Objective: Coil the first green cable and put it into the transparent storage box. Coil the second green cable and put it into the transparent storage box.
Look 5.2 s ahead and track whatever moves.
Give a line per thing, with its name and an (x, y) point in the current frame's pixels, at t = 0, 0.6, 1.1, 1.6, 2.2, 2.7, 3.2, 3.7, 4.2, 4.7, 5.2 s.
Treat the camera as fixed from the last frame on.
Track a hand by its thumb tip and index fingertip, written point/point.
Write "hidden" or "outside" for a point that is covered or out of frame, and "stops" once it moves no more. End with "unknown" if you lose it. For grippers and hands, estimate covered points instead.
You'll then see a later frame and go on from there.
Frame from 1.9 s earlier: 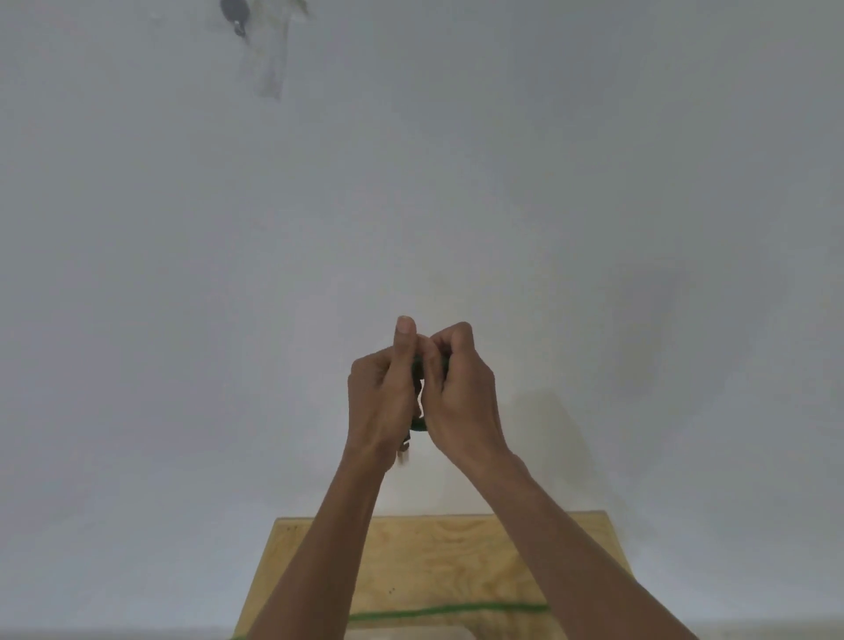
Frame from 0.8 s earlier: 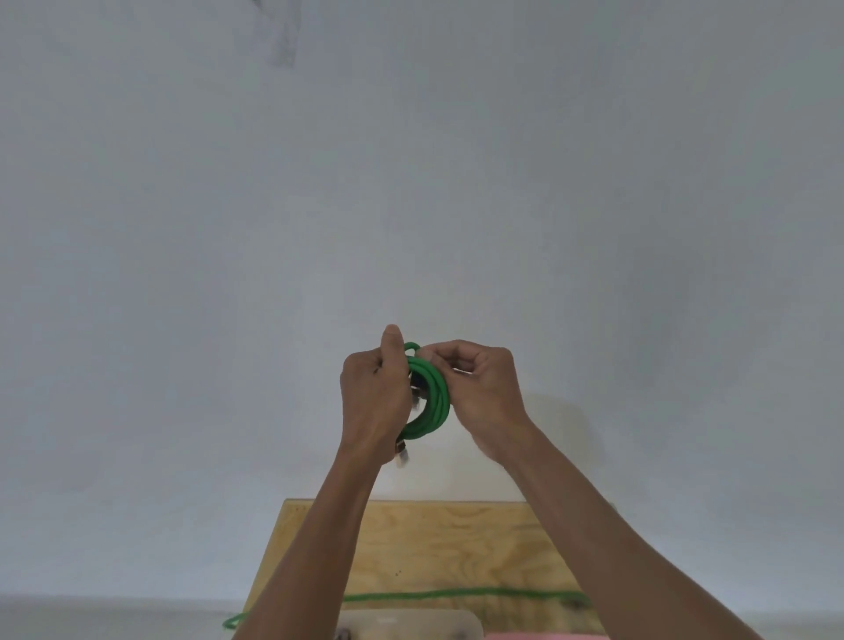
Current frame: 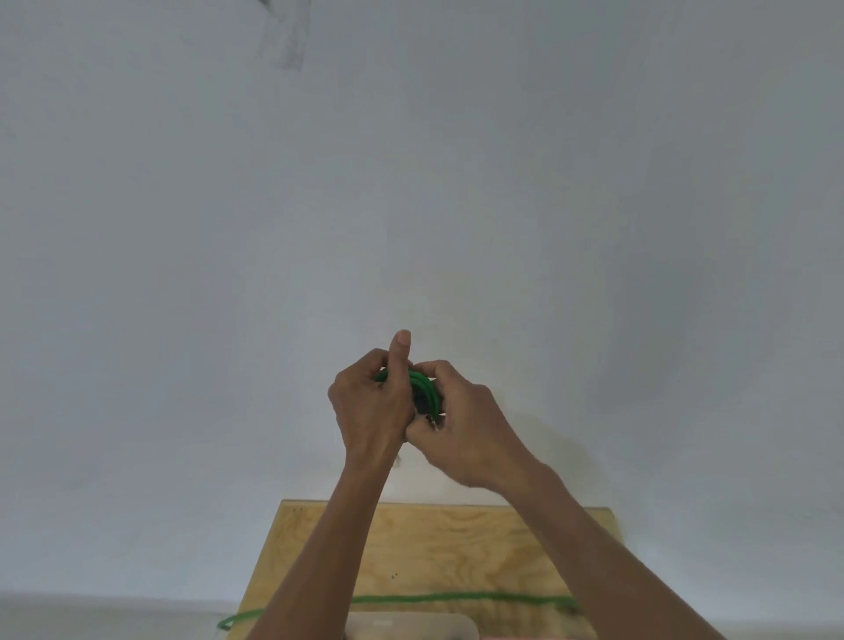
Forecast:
green cable: (421, 393) (409, 433) (399, 446) (371, 552) outside outside outside stops
green cable: (462, 596) (462, 596) (462, 596) (462, 596) (462, 596) (462, 596) (462, 596) (462, 596) (462, 596) (462, 596) (473, 550)
left hand: (401, 331)/(402, 382) (391, 357)/(385, 423) (367, 376)/(373, 436) (339, 479)/(352, 535) (320, 585)/(347, 610) outside outside/(312, 631) outside/(301, 610) outside/(301, 613) (361, 566)/(361, 555) (397, 597)/(392, 588)
right hand: (410, 419)/(410, 366) (419, 441)/(415, 402) (395, 464)/(404, 427) (377, 560)/(386, 535) outside/(387, 633) outside outside outside outside (482, 576)/(479, 569) (499, 602)/(487, 586)

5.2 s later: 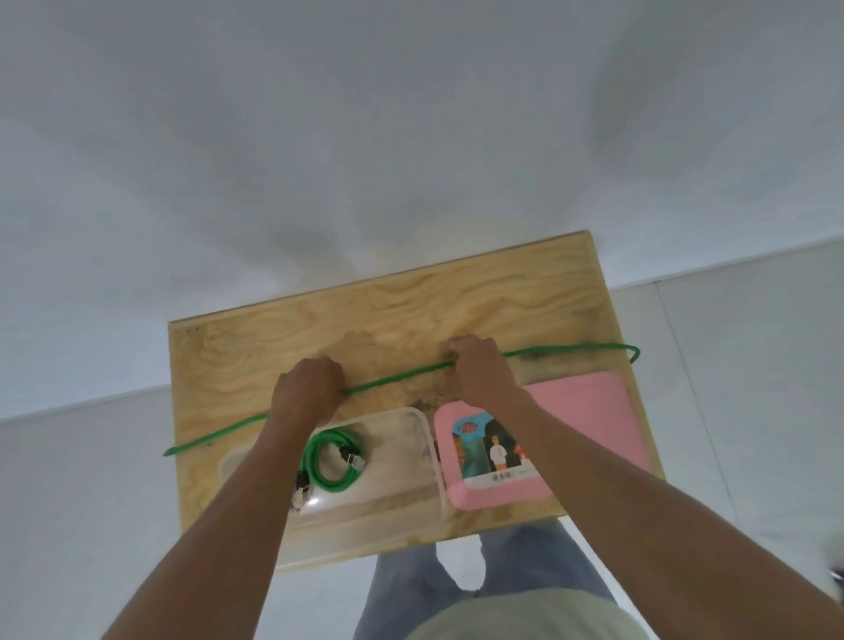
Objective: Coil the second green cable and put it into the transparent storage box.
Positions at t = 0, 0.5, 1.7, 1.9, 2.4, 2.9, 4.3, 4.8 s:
green cable: (406, 375) (346, 331) (140, 618) (194, 515) hidden hidden hidden hidden
left hand: (340, 396)/(334, 384) (322, 340)/(316, 343) unknown
right hand: (455, 372)/(441, 355) (353, 336)/(348, 313) outside unknown

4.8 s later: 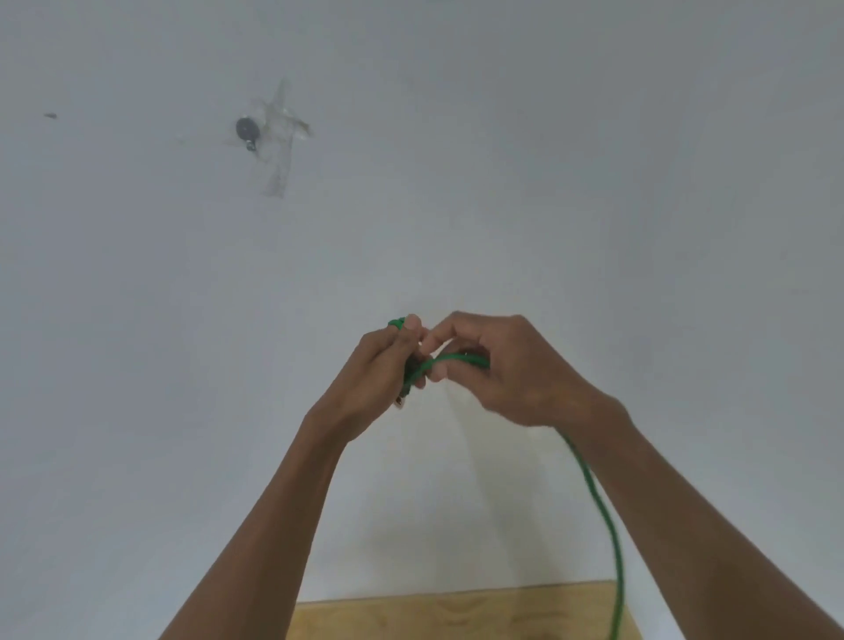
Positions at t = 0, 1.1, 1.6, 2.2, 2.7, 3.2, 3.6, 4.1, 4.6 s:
green cable: (429, 366) (393, 372) (417, 397) (445, 401) (396, 389) (422, 431) (410, 420) (407, 405) (397, 407)
left hand: (415, 317)/(437, 369) (393, 316)/(420, 320) (408, 359)/(444, 401) (471, 372)/(482, 407) (422, 379)/(417, 422) (411, 388)/(445, 458) (394, 361)/(406, 446) (374, 344)/(381, 425) (364, 352)/(363, 404)
right hand: (440, 363)/(427, 351) (403, 420)/(388, 431) (415, 370)/(424, 350) (435, 417)/(434, 443) (420, 431)/(409, 419) (412, 386)/(415, 374) (403, 370)/(406, 379) (419, 365)/(401, 381) (407, 375)/(392, 383)

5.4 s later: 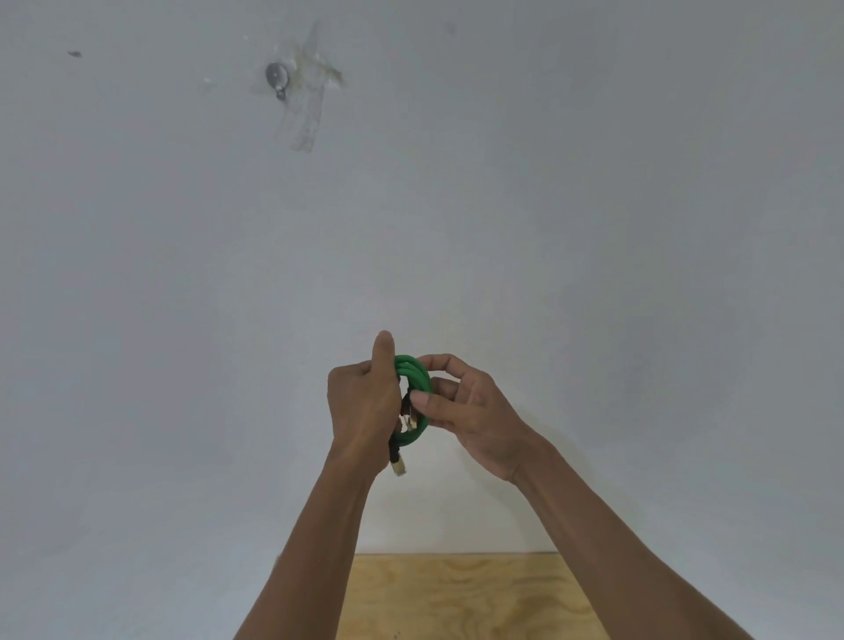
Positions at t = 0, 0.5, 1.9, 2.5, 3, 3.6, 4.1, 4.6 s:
green cable: (410, 399) (405, 421) (400, 478) (377, 557) outside outside outside outside
left hand: (384, 334)/(379, 387) (382, 353)/(378, 417) (393, 398)/(370, 459) (334, 483)/(367, 516) outside outside stops
right hand: (410, 396)/(407, 369) (401, 419)/(395, 410) (410, 466)/(400, 438) (394, 547)/(395, 516) outside outside outside outside

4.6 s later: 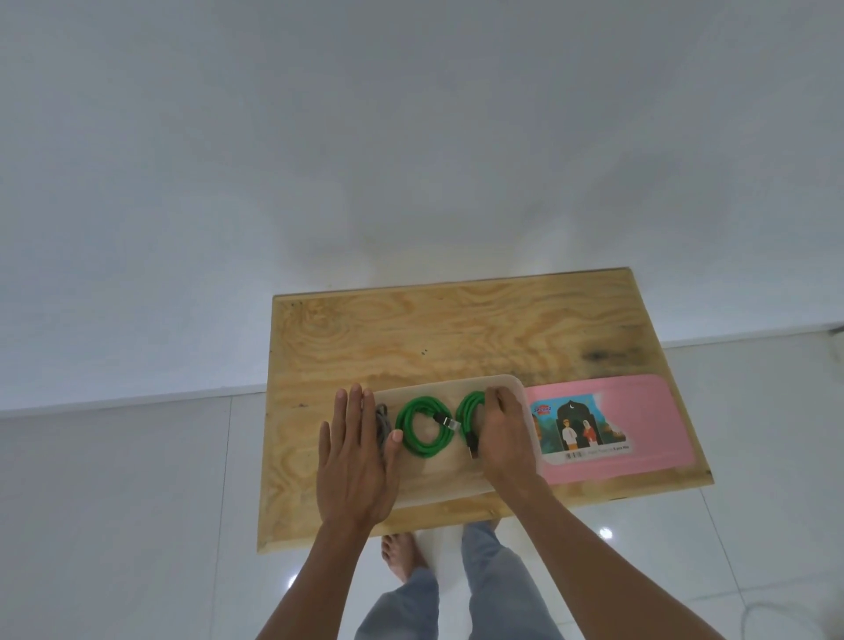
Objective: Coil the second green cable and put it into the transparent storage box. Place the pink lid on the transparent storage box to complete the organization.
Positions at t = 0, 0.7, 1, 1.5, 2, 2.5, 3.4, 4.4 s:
green cable: (471, 418) (476, 416) (493, 424) (493, 424) (493, 424) (493, 424) (493, 424) hidden
pink lid with picture label: (608, 428) (608, 428) (608, 428) (608, 428) (625, 426) (623, 405) (559, 381) (439, 440)
left hand: (391, 428)/(363, 393) (390, 430)/(363, 392) (393, 423)/(366, 383) (539, 363)/(495, 326) (609, 418)/(565, 391) (626, 418)/(563, 379) (558, 394)/(472, 362) (434, 455)/(373, 415)
right hand: (488, 422)/(488, 400) (504, 409)/(497, 379) (555, 388)/(551, 366) (693, 377)/(684, 349) (688, 412)/(685, 386) (670, 412)/(683, 379) (609, 377)/(636, 324) (481, 442)/(515, 397)

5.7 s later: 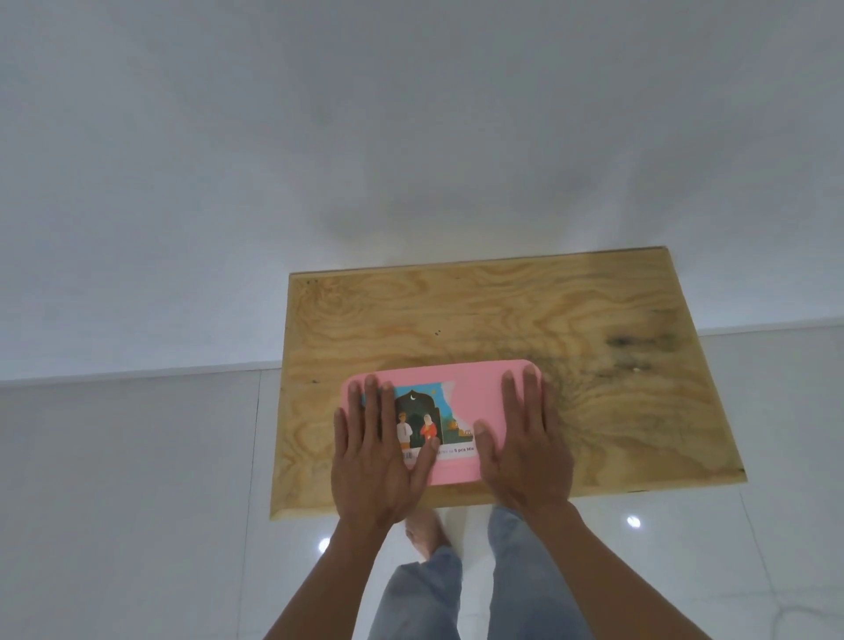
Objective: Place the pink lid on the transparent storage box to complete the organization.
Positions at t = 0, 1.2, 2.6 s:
pink lid with picture label: (447, 422) (445, 426) (434, 284)
left hand: (430, 437)/(380, 387) (421, 439)/(375, 402) (390, 282)/(356, 257)
right hand: (485, 424)/(516, 379) (498, 429)/(526, 385) (480, 275)/(504, 247)

